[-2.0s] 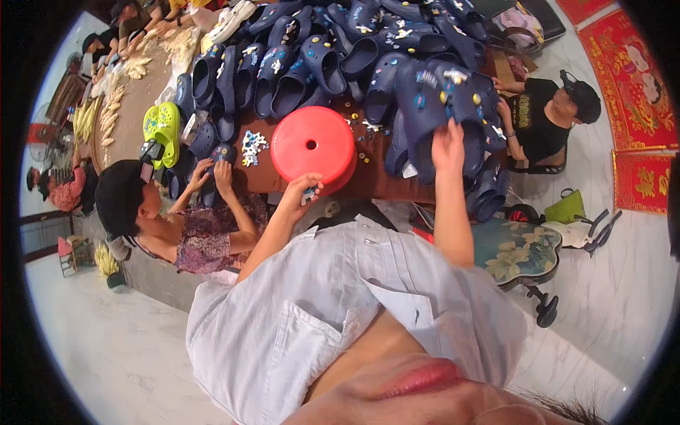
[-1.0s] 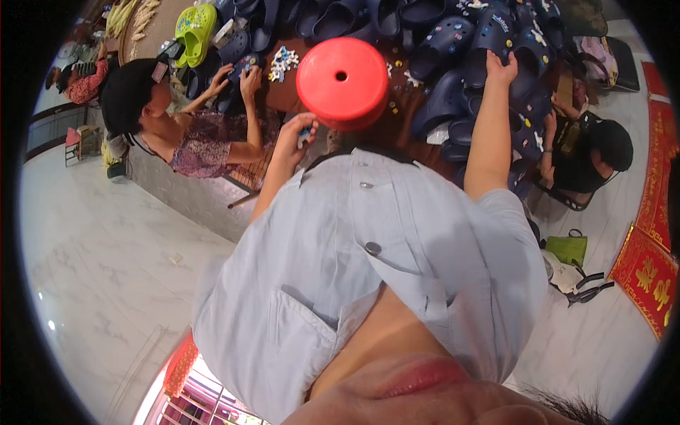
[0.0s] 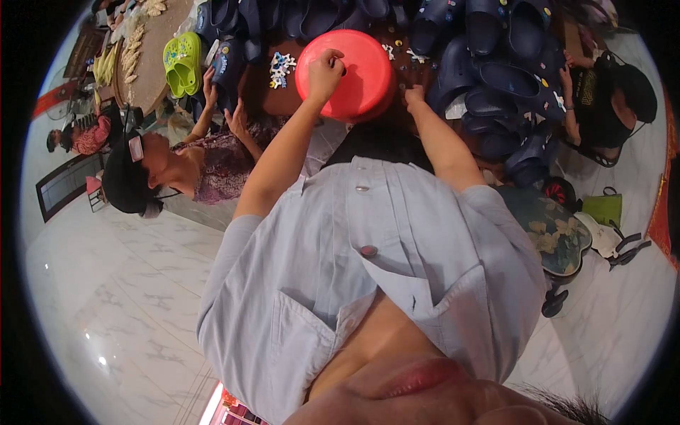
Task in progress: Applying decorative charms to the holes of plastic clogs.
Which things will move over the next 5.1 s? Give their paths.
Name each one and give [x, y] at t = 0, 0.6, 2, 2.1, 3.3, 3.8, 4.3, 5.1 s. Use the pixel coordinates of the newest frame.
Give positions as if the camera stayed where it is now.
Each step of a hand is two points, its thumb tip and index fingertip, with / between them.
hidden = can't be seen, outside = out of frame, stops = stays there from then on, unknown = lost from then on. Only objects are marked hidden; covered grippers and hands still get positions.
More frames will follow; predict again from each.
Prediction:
navy clog with charms: [433, 23] [433, 23] [441, 17] [432, 22] [330, 78] [334, 73] stops
left hand: [340, 62]/[342, 59] [349, 76]/[349, 70] [357, 73]/[354, 67] [359, 71]/[356, 65] [311, 68]/[312, 73] [328, 65]/[324, 72] [318, 70]/[322, 72] [330, 47]/[316, 63]
right hand: [405, 92]/[413, 84] [412, 74]/[428, 70] [429, 37]/[442, 30] [436, 39]/[447, 33] [353, 72]/[361, 70] [342, 41]/[358, 39] [364, 37]/[364, 40] [322, 37]/[347, 16]

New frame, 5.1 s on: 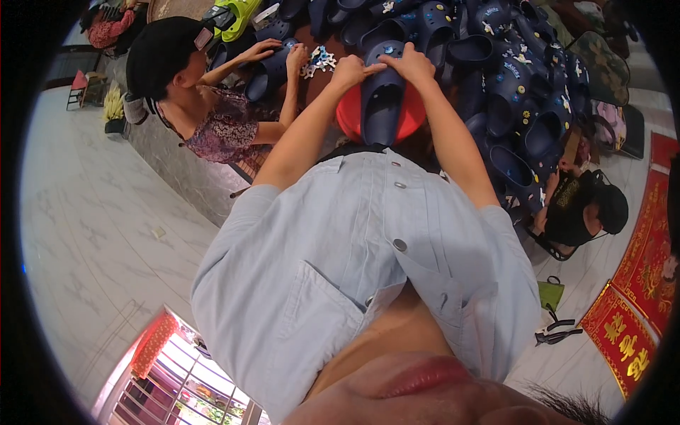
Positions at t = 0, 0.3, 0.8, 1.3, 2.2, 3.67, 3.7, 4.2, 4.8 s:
small blue charms: hidden hidden hidden [362, 70] [387, 75] hidden hidden hidden [376, 101]
left hand: [383, 68]/[359, 75] [384, 67]/[359, 73] [373, 65]/[365, 71] [364, 56]/[373, 56] [393, 56]/[395, 69] [378, 86]/[382, 69] [378, 87]/[380, 69] [371, 95]/[376, 72] [358, 94]/[366, 70]
right hand: [382, 57]/[410, 51] [396, 57]/[408, 54] [410, 59]/[410, 61] [379, 50]/[404, 41] [424, 67]/[415, 65] [379, 98]/[377, 93] [378, 98]/[376, 93] [369, 106]/[372, 89] [511, 115]/[524, 107]

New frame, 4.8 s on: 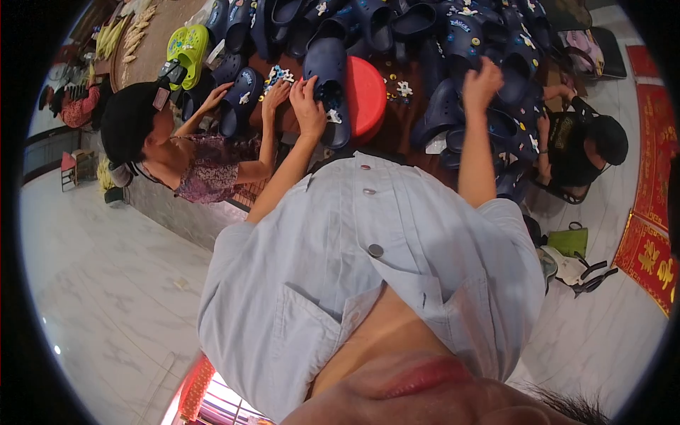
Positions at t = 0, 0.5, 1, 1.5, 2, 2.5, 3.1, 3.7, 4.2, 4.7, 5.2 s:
navy clog with charms: [516, 68] [514, 71] [396, 88] [369, 91] stops
white cartoon charm: [528, 40] [526, 36] [386, 44] [371, 48] [371, 48] [371, 48] [371, 48] [371, 48] [368, 50] [367, 47] [369, 42]
round yellow charm: hidden hidden [411, 63] [392, 68] [391, 70] [390, 72] [396, 75] [401, 78] hidden hidden hidden
left hand: [315, 104]/[313, 79] [317, 103]/[316, 78] [319, 100]/[318, 76] [330, 93]/[323, 72] [361, 89]/[361, 64] stops
right hand: [471, 70]/[480, 57] [524, 80]/[533, 81] [416, 100]/[423, 86] [392, 100]/[401, 90] [383, 72]/[396, 79] [396, 75]/[395, 78] [385, 63]/[397, 66] [405, 66]/[402, 73] [380, 47]/[391, 53] [369, 49]/[382, 48] [374, 46]/[381, 47]

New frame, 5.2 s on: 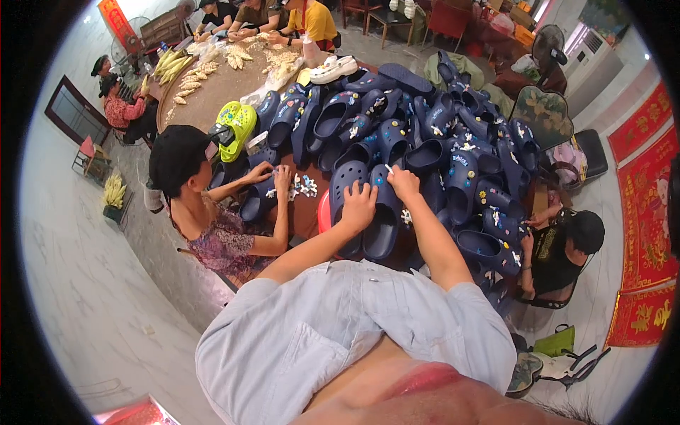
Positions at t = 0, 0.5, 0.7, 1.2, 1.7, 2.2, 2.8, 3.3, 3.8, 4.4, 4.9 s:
white cartoon charm: [389, 169] [402, 169] [406, 169] [405, 179] [404, 190] hidden hidden [371, 235] stops
round yellow charm: hidden [403, 178] hidden hidden hidden hidden hidden [379, 240] stops
left hand: [373, 205]/[375, 188] [372, 203]/[376, 185] [374, 204]/[377, 185] [374, 205]/[373, 186] [373, 203]/[371, 189] [363, 195]/[363, 183] [355, 229]/[358, 221] [355, 215]/[349, 215] [346, 230]/[352, 219] [344, 199]/[349, 190] [373, 215]/[383, 188]
right hand: [391, 174]/[396, 176] [411, 163]/[401, 170] [396, 165]/[397, 176] [374, 177]/[384, 170] [394, 193]/[392, 194] [373, 231]/[372, 225] [373, 231]/[372, 225] [398, 237]/[408, 219] [390, 241]/[401, 219] [392, 231]/[395, 224] [370, 245]/[368, 234]

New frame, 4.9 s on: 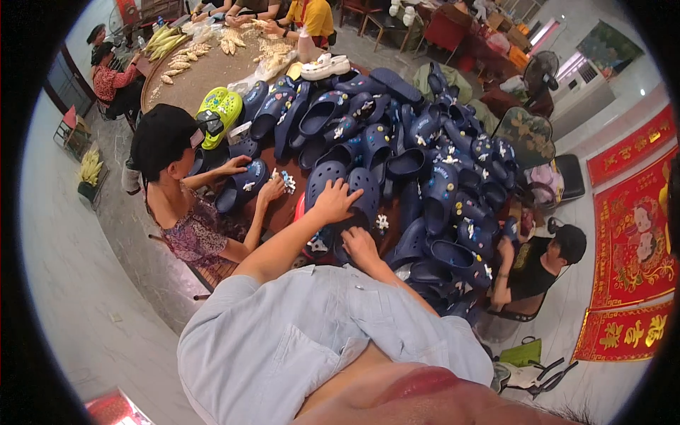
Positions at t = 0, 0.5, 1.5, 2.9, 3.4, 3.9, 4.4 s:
white cartoon charm: [349, 233] [351, 228] [366, 191] [369, 192] [373, 195] [378, 194] [382, 198]
right hand: [345, 247]/[344, 236] [355, 237]/[354, 231] [369, 197]/[370, 191] [370, 197]/[372, 191] [371, 199]/[374, 194] [378, 198]/[381, 194] [381, 203]/[384, 199]

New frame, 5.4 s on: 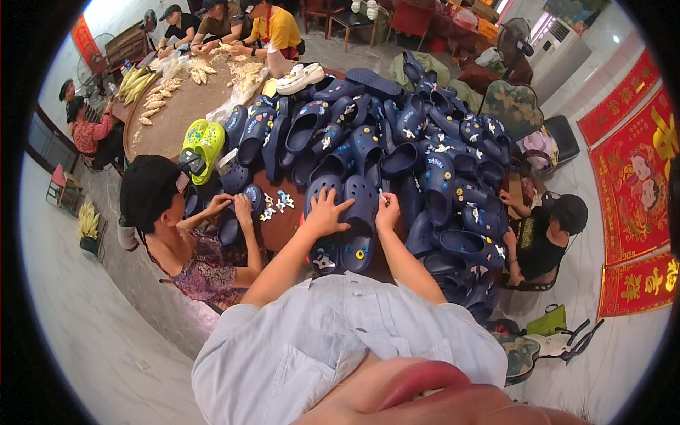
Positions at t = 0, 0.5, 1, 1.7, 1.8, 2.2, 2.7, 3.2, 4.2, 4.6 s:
white cartoon charm: [382, 197] [384, 184] [363, 182] stops
round yellow charm: [360, 254] [360, 254] [360, 254] [360, 254] [360, 254] [360, 254] [371, 234] [381, 215] [373, 205] [375, 203]
right hand: [383, 198]/[384, 195] [385, 187]/[386, 185] [368, 187]/[368, 183] [372, 194]/[365, 187] [372, 194]/[365, 187] [383, 219]/[379, 213] [362, 257]/[359, 253] [379, 220]/[380, 214] [377, 212]/[376, 205] [376, 208]/[380, 205]

